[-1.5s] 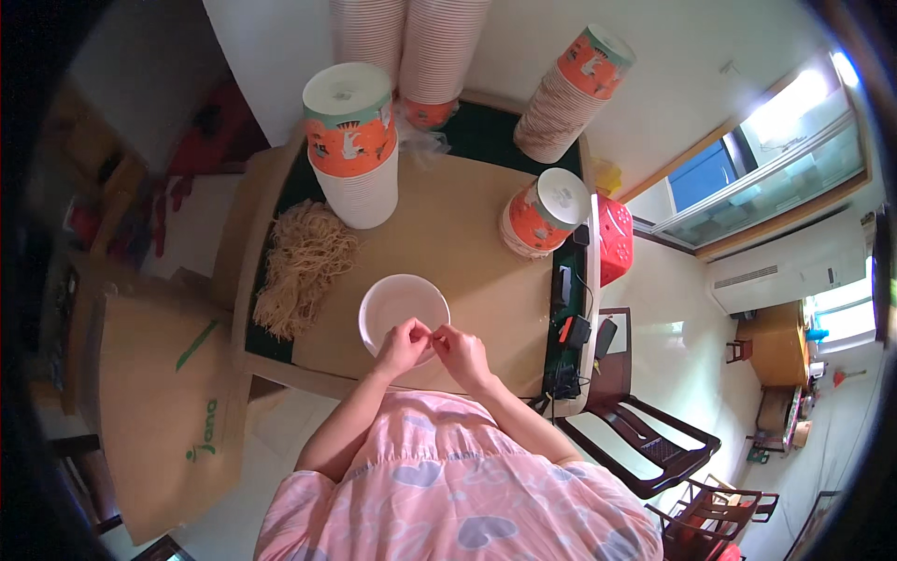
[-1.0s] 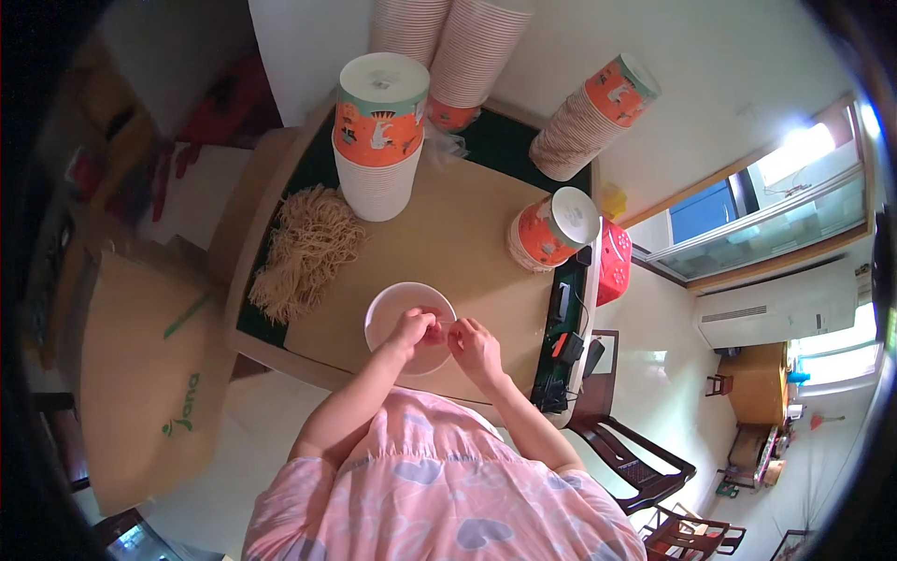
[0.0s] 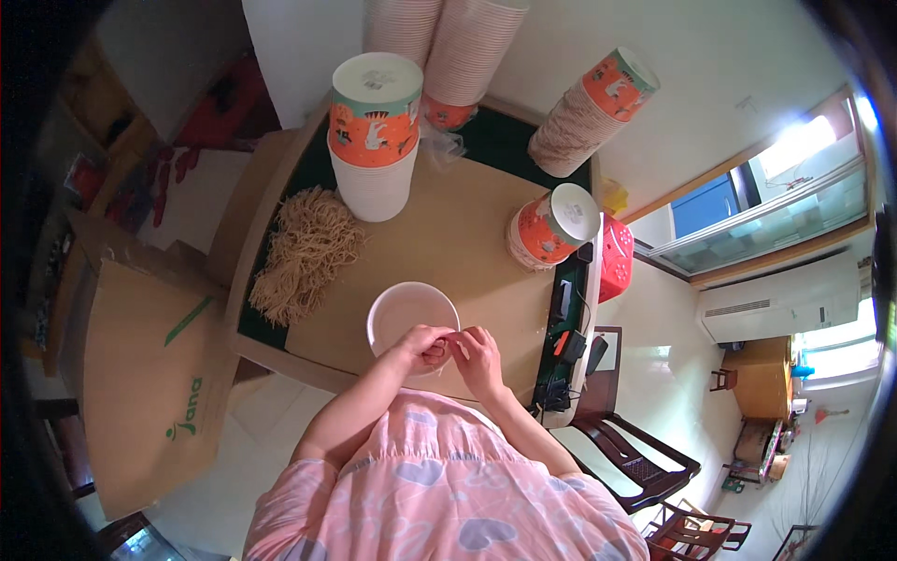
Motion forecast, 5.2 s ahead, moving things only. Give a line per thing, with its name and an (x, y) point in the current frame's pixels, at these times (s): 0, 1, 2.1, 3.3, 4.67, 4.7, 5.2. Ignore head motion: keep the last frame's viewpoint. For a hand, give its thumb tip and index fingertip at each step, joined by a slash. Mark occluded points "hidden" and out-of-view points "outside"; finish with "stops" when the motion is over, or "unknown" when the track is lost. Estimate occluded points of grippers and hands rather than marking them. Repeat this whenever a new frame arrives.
orange and white paper bucket: (413, 325) (413, 338) (403, 337) stops
left hand: (451, 330)/(449, 337) (452, 332)/(452, 334) (448, 343)/(446, 340) (444, 340)/(442, 339) (429, 346)/(429, 342) stops

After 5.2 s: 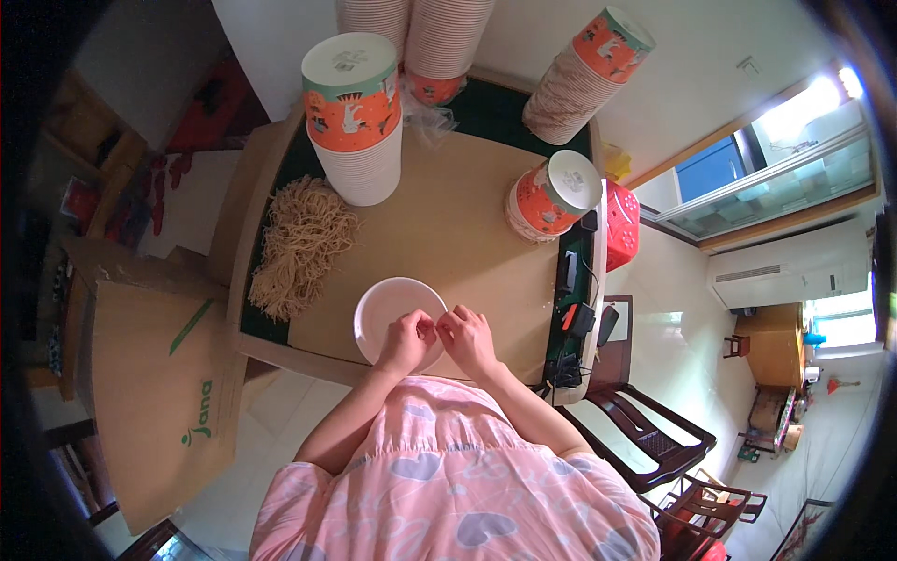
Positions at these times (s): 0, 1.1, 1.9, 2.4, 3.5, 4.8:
orange and white paper bucket: (399, 323) (403, 331) (403, 320) (402, 318) (423, 315) (449, 277)
piece of tan twine: (436, 325) (435, 331) (436, 328) (445, 334) (444, 302) (444, 301)
left hand: (431, 328)/(427, 324) (431, 333)/(429, 329) (429, 325)/(429, 332) (446, 339)/(446, 344) (431, 331)/(440, 310) (449, 328)/(447, 326)
right hand: (442, 329)/(444, 326) (442, 332)/(444, 330) (446, 332)/(448, 330) (447, 339)/(448, 332) (472, 301)/(471, 300) (506, 330)/(504, 317)

